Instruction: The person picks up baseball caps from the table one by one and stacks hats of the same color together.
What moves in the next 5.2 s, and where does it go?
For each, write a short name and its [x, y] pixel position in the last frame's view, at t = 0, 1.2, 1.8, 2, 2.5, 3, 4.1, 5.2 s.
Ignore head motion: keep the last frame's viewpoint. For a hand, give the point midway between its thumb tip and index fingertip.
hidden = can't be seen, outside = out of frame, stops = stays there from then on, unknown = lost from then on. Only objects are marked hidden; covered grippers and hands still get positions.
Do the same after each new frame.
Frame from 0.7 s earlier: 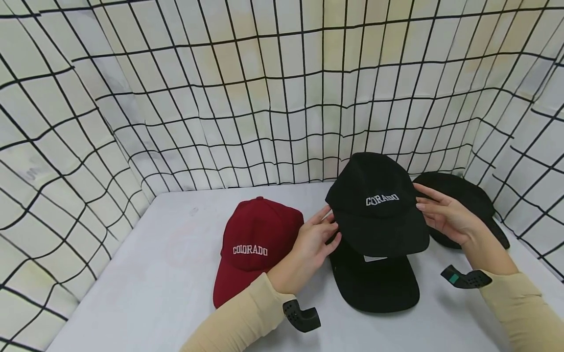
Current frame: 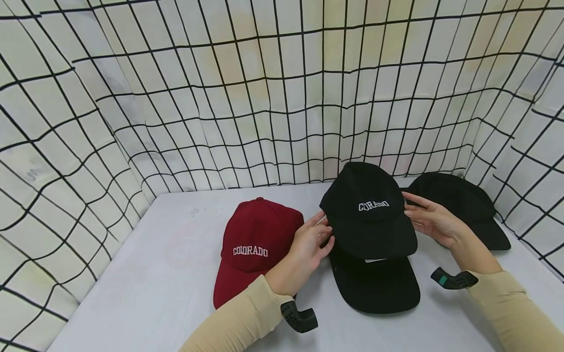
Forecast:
black cap with white lettering: [368, 209] [360, 215] [364, 225] [364, 225] [366, 232] [367, 237] [367, 243] [367, 243]
left hand: [316, 217] [312, 228] [314, 237] [314, 237] [316, 242] [315, 243] [315, 248] [313, 249]
right hand: [394, 202] [385, 209] [385, 216] [386, 217] [389, 224] [391, 230] [393, 237] [394, 236]

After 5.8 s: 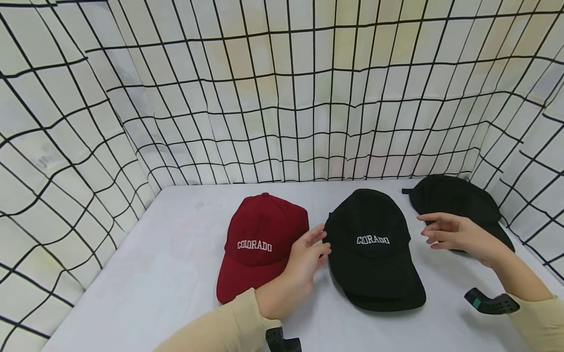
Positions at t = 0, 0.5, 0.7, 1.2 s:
left hand: [315, 233] [321, 202] [326, 197] [366, 190]
right hand: [410, 228] [436, 209] [449, 201] [466, 195]

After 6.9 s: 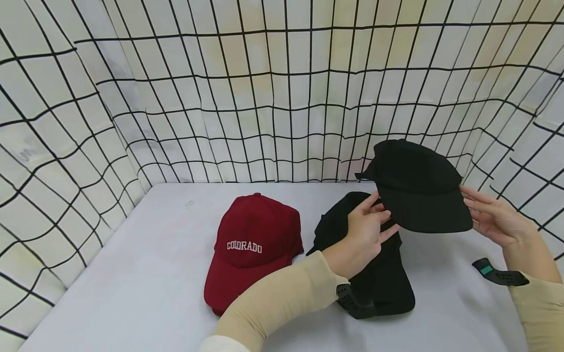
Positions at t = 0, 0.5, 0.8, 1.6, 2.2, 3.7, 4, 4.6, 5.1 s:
plain black cap: [418, 186] [398, 186] [389, 186] [366, 196] [357, 204] [357, 216] [357, 220] [358, 228] [359, 228]
left hand: [372, 199] [352, 203] [342, 204] [319, 213] [310, 218] [310, 235] [312, 240] [313, 247] [310, 235]

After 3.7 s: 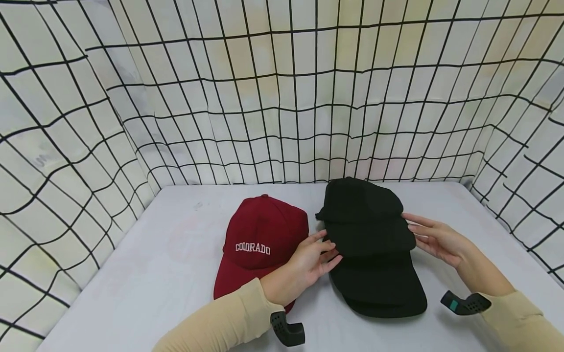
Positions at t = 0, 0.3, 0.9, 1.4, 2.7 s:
plain black cap: [365, 216] [366, 221] [367, 229] [367, 229] [369, 240]
left hand: [318, 236] [320, 241] [321, 248] [318, 236] [320, 246]
right hand: [397, 220] [398, 226] [399, 240] [398, 231] [401, 252]

